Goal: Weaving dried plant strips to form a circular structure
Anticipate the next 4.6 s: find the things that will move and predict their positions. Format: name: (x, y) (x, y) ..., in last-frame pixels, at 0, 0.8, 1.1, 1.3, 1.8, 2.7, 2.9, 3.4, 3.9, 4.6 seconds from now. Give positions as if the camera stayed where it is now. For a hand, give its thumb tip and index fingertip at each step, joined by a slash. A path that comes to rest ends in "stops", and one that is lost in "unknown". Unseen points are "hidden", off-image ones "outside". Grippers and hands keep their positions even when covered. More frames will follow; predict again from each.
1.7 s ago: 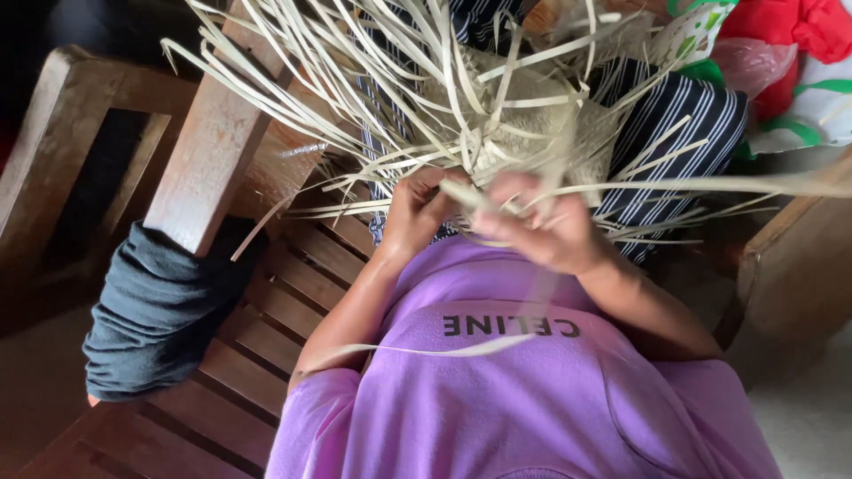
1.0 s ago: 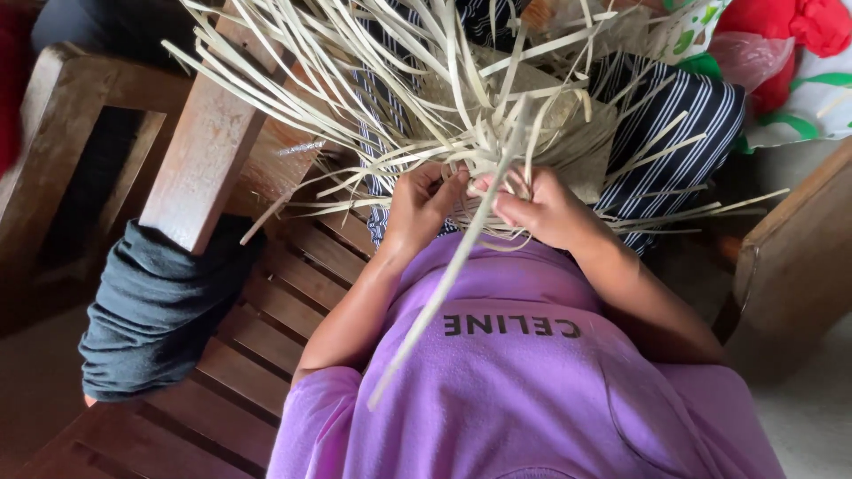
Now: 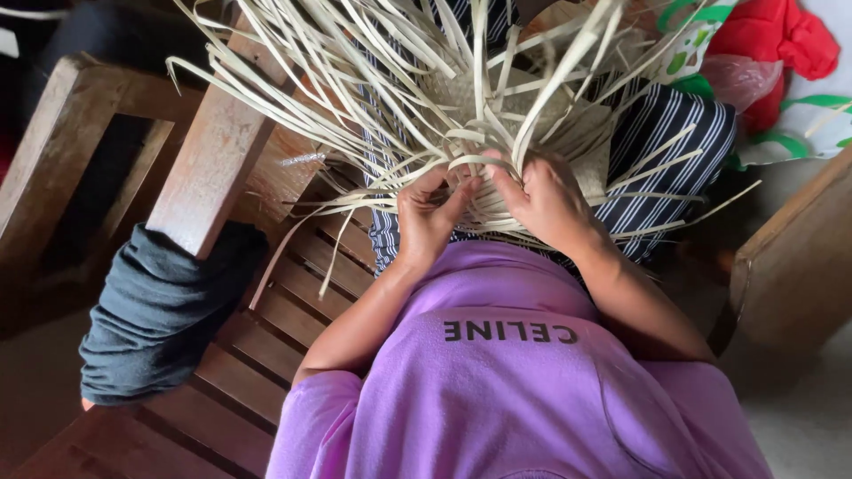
partly woven straw basket with loose strips: (513, 144) (517, 144) (512, 144) (508, 149) (503, 150) (500, 133) (496, 136) (516, 152) (512, 125) (523, 139)
left hand: (490, 177)/(480, 186) (476, 180)/(467, 209) (492, 175)/(479, 194) (487, 181)/(489, 181) (475, 181)/(469, 187) (476, 187)/(474, 170) (495, 184)/(508, 161) (470, 114)/(475, 107) (429, 180)/(419, 161) (472, 181)/(451, 143)
right hand: (487, 167)/(495, 167) (474, 165)/(485, 161) (482, 231)/(492, 216) (616, 205)/(602, 165) (652, 150)/outside (492, 166)/(487, 161) (501, 163)/(498, 168) (402, 284)/(389, 283) (518, 138)/(511, 118) (472, 195)/(472, 174)

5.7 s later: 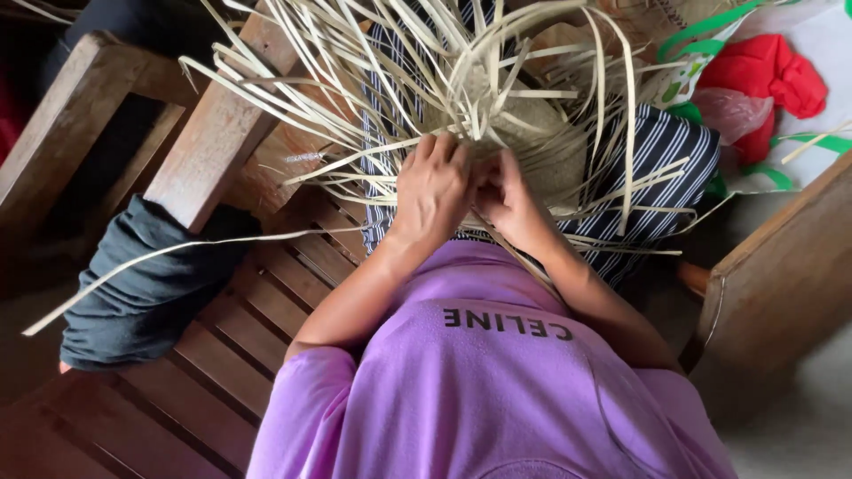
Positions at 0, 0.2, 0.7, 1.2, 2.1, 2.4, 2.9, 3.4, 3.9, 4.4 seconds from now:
partly woven straw basket with loose strips: (506, 140) (513, 137) (514, 137) (498, 142) (493, 140) (499, 140) (494, 144) (487, 145) (479, 141) (473, 132)
left hand: (476, 166)/(466, 157) (472, 157)/(458, 158) (472, 165)/(472, 164) (468, 179)/(466, 180) (407, 178)/(405, 156) (449, 173)/(444, 174) (439, 180)/(438, 193) (447, 199)/(438, 193) (442, 192)/(436, 193) (453, 181)/(447, 181)
right hand: (476, 189)/(480, 172) (473, 198)/(474, 174) (510, 155)/(481, 145) (502, 162)/(502, 169) (494, 149)/(504, 163) (492, 148)/(498, 150) (456, 216)/(453, 219) (463, 199)/(455, 197) (455, 192)/(444, 190) (449, 201)/(440, 169)

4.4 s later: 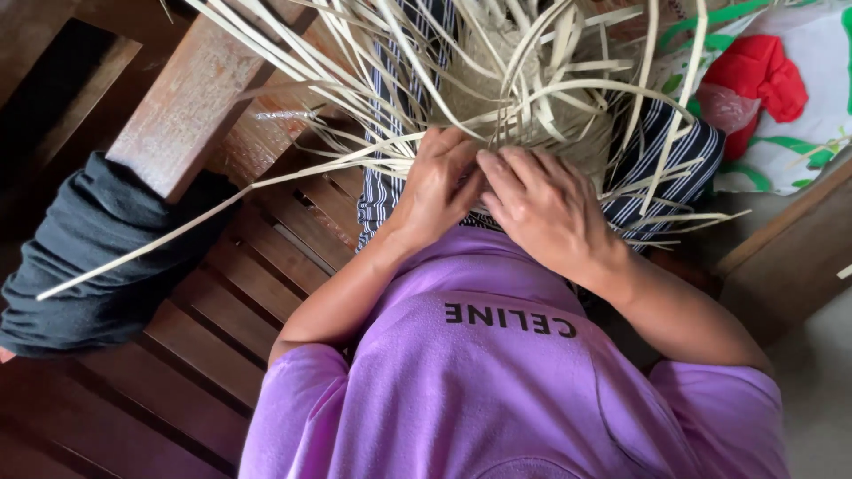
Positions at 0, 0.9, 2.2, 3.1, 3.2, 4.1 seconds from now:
partly woven straw basket with loose strips: (522, 117) (539, 128) (532, 125) (527, 126) (531, 132) (475, 147)
left hand: (492, 170)/(485, 168) (492, 168)/(482, 171) (482, 186)/(476, 182) (458, 164)/(453, 183) (463, 175)/(461, 190) (454, 188)/(450, 189)

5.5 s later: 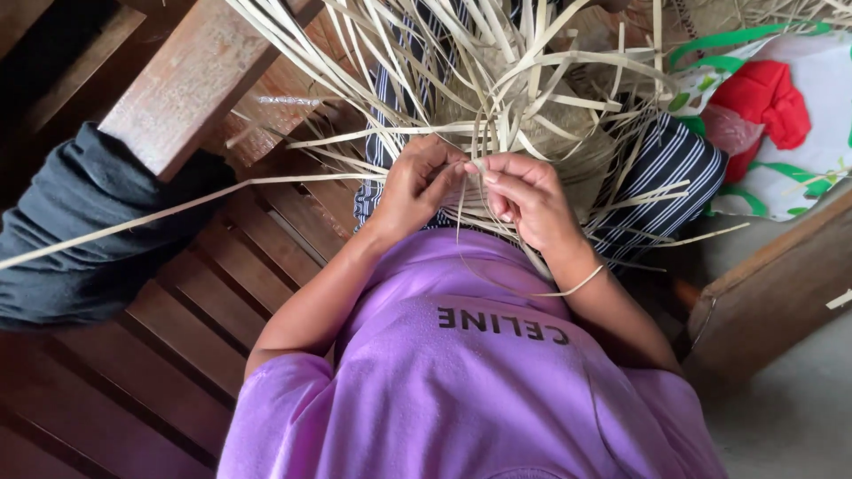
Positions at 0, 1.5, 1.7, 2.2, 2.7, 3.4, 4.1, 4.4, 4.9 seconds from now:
partly woven straw basket with loose strips: (522, 130) (541, 137) (540, 143) (549, 147) (548, 149) (555, 148) (558, 156) stops
left hand: (465, 167)/(467, 171) (477, 175)/(466, 190) (482, 180)/(472, 196) (481, 173)/(465, 194) (490, 187)/(476, 191) (497, 183)/(486, 195) (485, 175)/(483, 180) (488, 185)/(489, 184) (503, 199)/(492, 204)
right hand: (485, 174)/(473, 169) (492, 175)/(483, 176) (480, 192)/(480, 200) (478, 195)/(485, 186) (485, 164)/(479, 160) (490, 150)/(493, 165) (506, 197)/(502, 191) (503, 194)/(499, 196) (514, 156)/(510, 168)

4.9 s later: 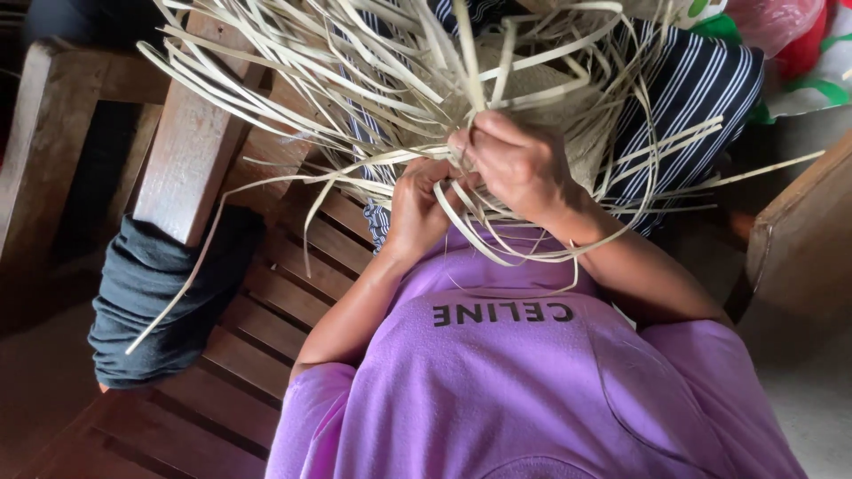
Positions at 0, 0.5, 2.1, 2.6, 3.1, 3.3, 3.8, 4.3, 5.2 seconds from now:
partly woven straw basket with loose strips: (522, 122) (519, 115) (470, 128) (463, 119) (485, 121) (489, 116) (485, 126) (490, 124) (479, 126)
left hand: (474, 181)/(466, 189) (455, 158)/(460, 184) (477, 146)/(458, 157) (459, 119)/(443, 139) unknown
right hand: (467, 138)/(466, 150) (471, 171)/(470, 172) (510, 123)/(529, 82) (471, 183)/(488, 145) (490, 207)/(496, 202) (493, 201)/(500, 196) (526, 198)/(513, 195) (508, 213)/(501, 204) (494, 133)/(487, 133)

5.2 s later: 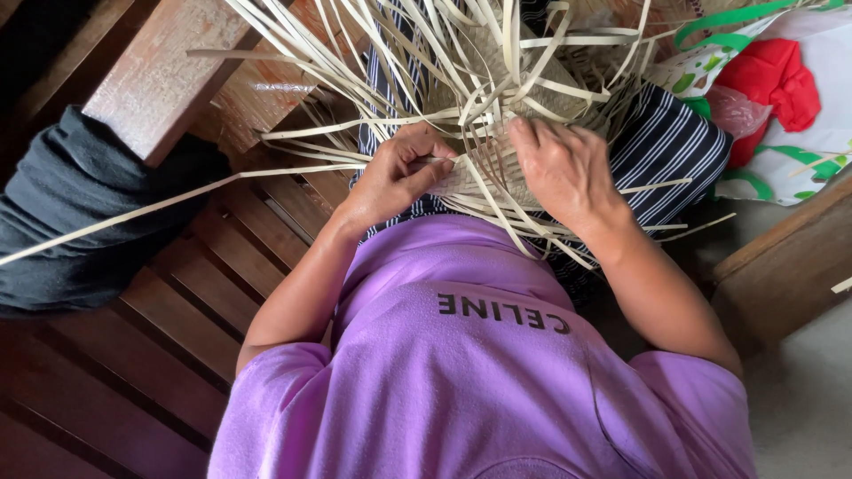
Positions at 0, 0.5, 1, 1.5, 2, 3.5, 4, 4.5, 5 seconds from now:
partly woven straw basket with loose strips: (516, 126) (518, 124) (523, 122) (524, 118) (542, 107) (536, 114) (544, 117) (546, 113) (522, 115)
left hand: (451, 168)/(458, 167) (465, 159)/(462, 171) (491, 152)/(481, 138) (497, 164)/(489, 157) (527, 141)/(527, 139) outside (418, 285)/(474, 265) (492, 117)/(490, 123) (475, 151)/(469, 163)
right hand: (524, 137)/(517, 136) (524, 135)/(521, 136) (514, 135)/(502, 129) (523, 128)/(506, 130) (533, 129)/(531, 123) (527, 123)/(527, 99) (493, 155)/(498, 128) (541, 125)/(533, 121) (524, 142)/(522, 117)

